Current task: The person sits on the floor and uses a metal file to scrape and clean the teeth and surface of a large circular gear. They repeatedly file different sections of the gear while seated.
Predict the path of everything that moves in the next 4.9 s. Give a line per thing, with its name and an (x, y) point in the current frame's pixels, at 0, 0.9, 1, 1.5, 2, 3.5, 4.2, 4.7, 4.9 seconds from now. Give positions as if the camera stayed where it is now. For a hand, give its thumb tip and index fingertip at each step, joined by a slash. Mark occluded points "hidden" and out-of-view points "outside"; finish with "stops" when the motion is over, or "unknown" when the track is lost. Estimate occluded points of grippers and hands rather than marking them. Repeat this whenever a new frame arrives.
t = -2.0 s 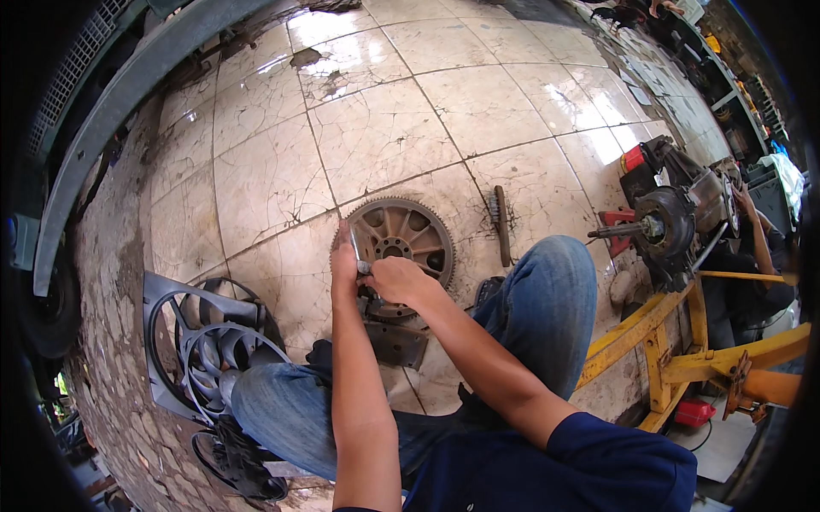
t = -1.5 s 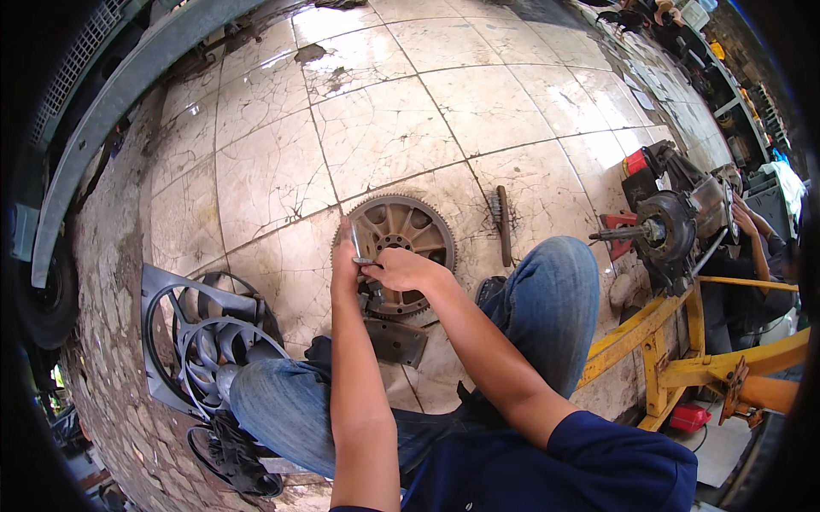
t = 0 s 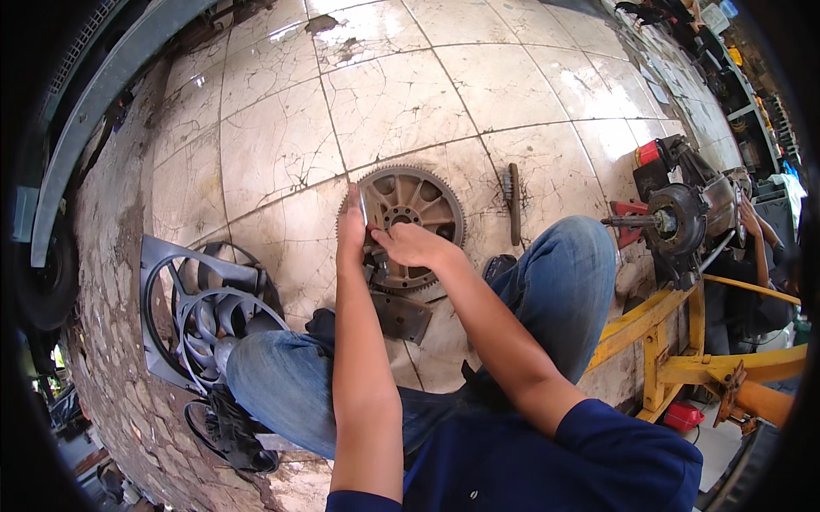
bent metal bracket plate with holes: (364, 214) (367, 223) (364, 225) (363, 217) (360, 217) (350, 207) (345, 227) (356, 221) (361, 220)
piece of red sandpaper: (370, 232) (380, 232) (376, 232) (375, 228) (372, 228) (365, 196) (365, 217) (371, 216) (377, 215)
left hand: (351, 188)/(362, 198) (346, 189)/(370, 199) (343, 190)/(366, 200) (351, 185)/(373, 199) (348, 185)/(362, 198) (346, 191)/(362, 197) (331, 195)/(341, 210) (349, 188)/(357, 209) (357, 190)/(361, 208)
right hand: (373, 233)/(396, 251) (384, 234)/(392, 244) (382, 237)/(393, 248) (375, 235)/(387, 245) (376, 231)/(386, 244) (368, 201)/(362, 212) (364, 221)/(360, 233) (371, 216)/(368, 226) (378, 216)/(376, 229)

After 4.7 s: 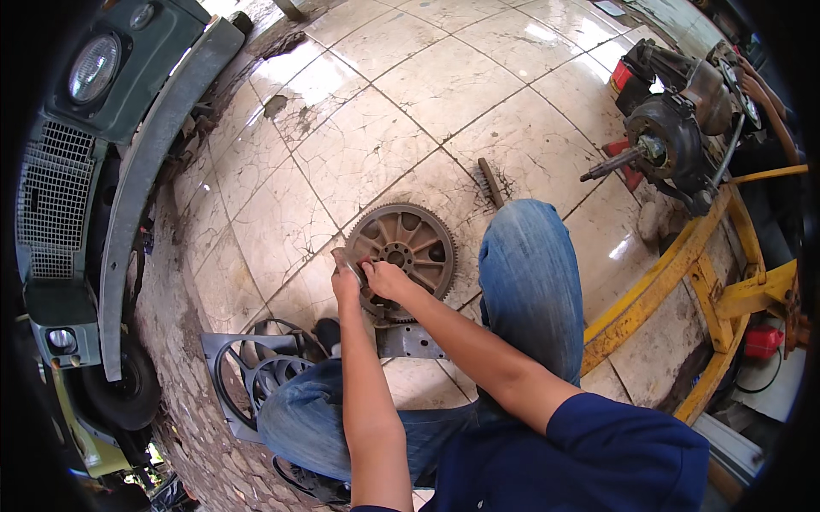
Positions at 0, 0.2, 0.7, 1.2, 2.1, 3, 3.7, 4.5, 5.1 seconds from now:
piece of red sandpaper: (366, 262) (370, 261) (372, 262) (374, 261) (364, 268) (368, 262) (375, 277) (360, 281) (370, 288)
left hand: (336, 248)/(355, 260) (342, 248)/(358, 258) (340, 254)/(359, 256) (341, 250)/(352, 252) (336, 259)/(352, 257) (342, 250)/(348, 250) (360, 265)/(360, 264) (350, 275)/(353, 272) (361, 282)/(371, 283)
right hand: (364, 263)/(369, 271) (368, 262)/(376, 272) (370, 266)/(373, 267) (372, 266)/(375, 265) (365, 274)/(363, 271) (372, 269)/(371, 266) (377, 284)/(375, 278) (361, 286)/(366, 286) (376, 294)/(377, 290)

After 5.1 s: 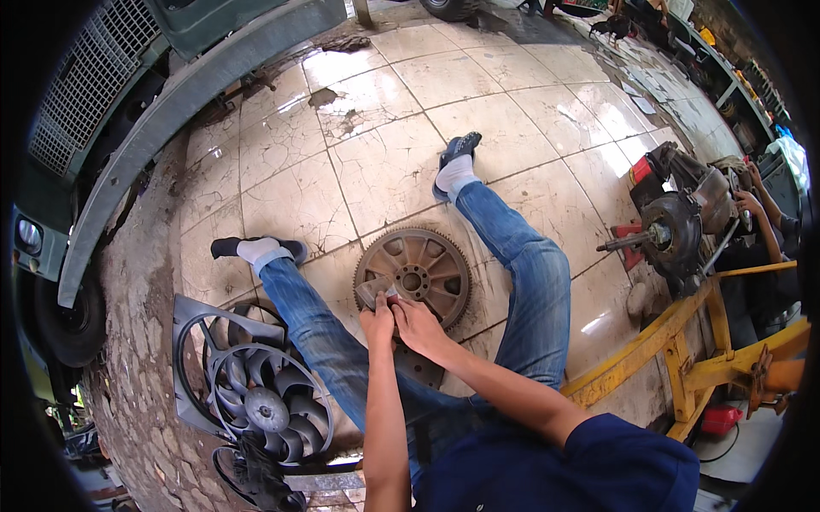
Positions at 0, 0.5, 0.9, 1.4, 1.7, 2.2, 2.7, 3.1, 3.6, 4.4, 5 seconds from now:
bent metal bracket plate with holes: (375, 293) (399, 285) (403, 273) (388, 283) (387, 283) (382, 287) (381, 286) (381, 285) (386, 283) (382, 288) (379, 288)
piece of red sandpaper: (392, 301) (399, 295) (403, 291) (409, 286) (410, 291) (404, 295) (407, 297) (407, 297) (411, 291) (399, 288) (391, 287)
left hand: (379, 293)/(385, 298) (402, 277)/(399, 280) (404, 262)/(408, 272) (390, 270)/(385, 275) (388, 269)/(387, 272) (381, 273)/(382, 274) (381, 274)/(378, 277) (380, 272)/(377, 273) (386, 272)/(382, 275) (376, 274)/(378, 276) (370, 276)/(379, 280)
right hand: (398, 308)/(396, 305) (413, 284)/(412, 291) (420, 283)/(419, 288) (408, 288)/(407, 288) (410, 294)/(410, 294) (404, 298)/(405, 300) (410, 302)/(406, 301) (407, 298)/(405, 297) (414, 298)/(410, 296) (403, 292)/(399, 289) (397, 293)/(391, 287)

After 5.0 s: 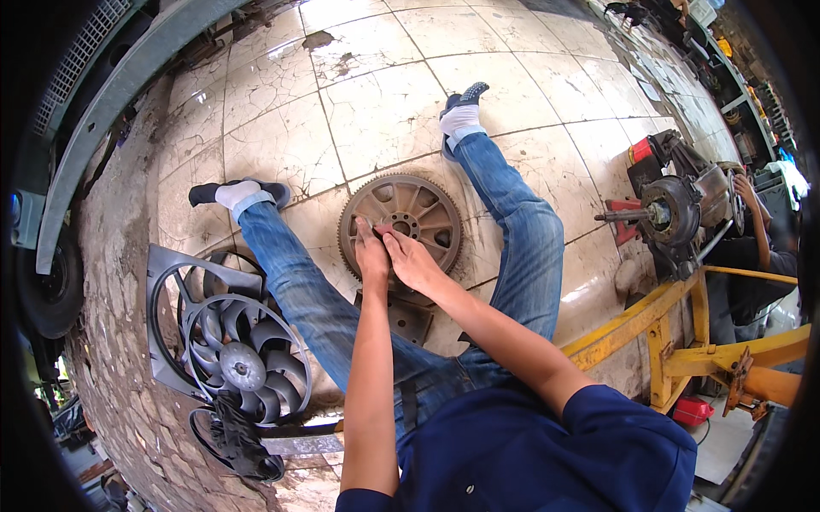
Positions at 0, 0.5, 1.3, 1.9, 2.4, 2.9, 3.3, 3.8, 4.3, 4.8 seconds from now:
right hand: (388, 237)/(381, 231) (391, 227)/(387, 227) (387, 226)/(379, 223) (388, 230)/(384, 234) (395, 230)/(403, 242) (382, 229)/(380, 227) (389, 227)/(387, 233) (395, 235)/(399, 242) (384, 225)/(381, 229) (381, 228)/(379, 226)

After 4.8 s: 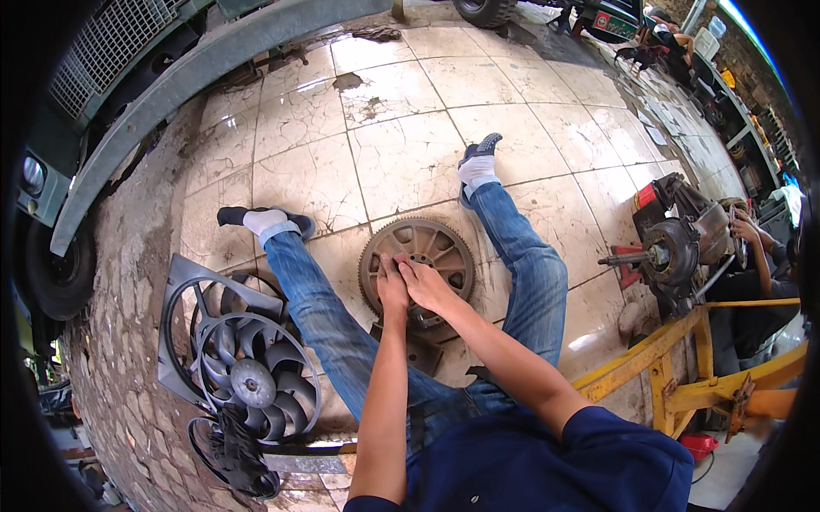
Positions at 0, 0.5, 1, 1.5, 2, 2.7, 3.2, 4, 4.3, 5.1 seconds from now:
right hand: (403, 266)/(400, 264) (410, 260)/(407, 257) (408, 257)/(404, 256) (409, 255)/(405, 257) (404, 254)/(406, 258) (408, 267)/(404, 262) (409, 261)/(404, 257) (406, 256)/(401, 253) (407, 256)/(403, 253) (412, 252)/(411, 252)

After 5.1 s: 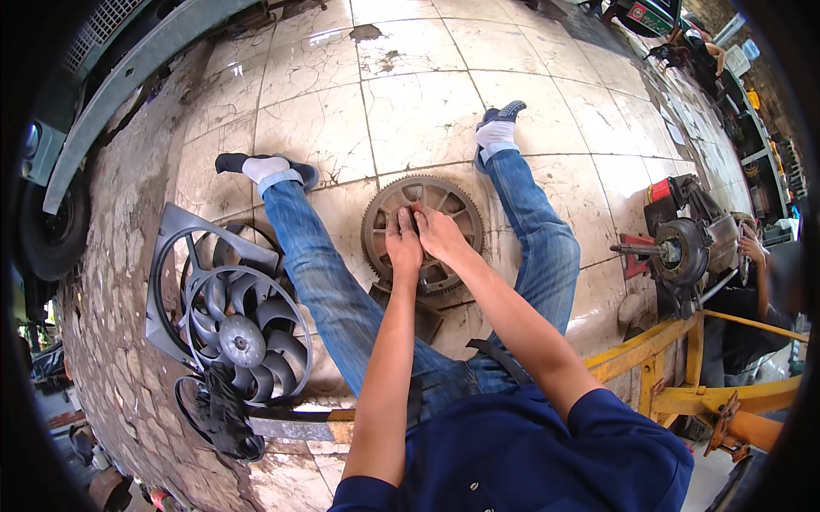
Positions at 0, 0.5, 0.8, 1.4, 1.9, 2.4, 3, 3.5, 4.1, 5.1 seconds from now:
bent metal bracket plate with holes: (401, 221) (401, 221) (402, 220) (398, 223) (402, 221) (404, 239) (389, 250) (390, 244) (415, 256) (413, 270)
piece of red sandpaper: (415, 207) (416, 207) (417, 205) (415, 219) (424, 214) (428, 241) (445, 255) (472, 245) (470, 248) hidden
left hand: (402, 211)/(409, 206) (401, 210)/(408, 207) (403, 209)/(408, 206) (395, 212)/(401, 210) (401, 211)/(400, 210) (393, 221)/(397, 220) (377, 251)/(371, 246) (381, 253)/(372, 243) (399, 263)/(400, 259) (395, 275)/(411, 273)
right hand: (419, 212)/(416, 212) (420, 214)/(417, 208) (419, 210)/(417, 207) (420, 227)/(421, 228) (429, 222)/(424, 217) (433, 245)/(429, 241) (456, 253)/(449, 249) (484, 245)/(476, 240) (475, 253)/(473, 245) (416, 277)/(418, 272)

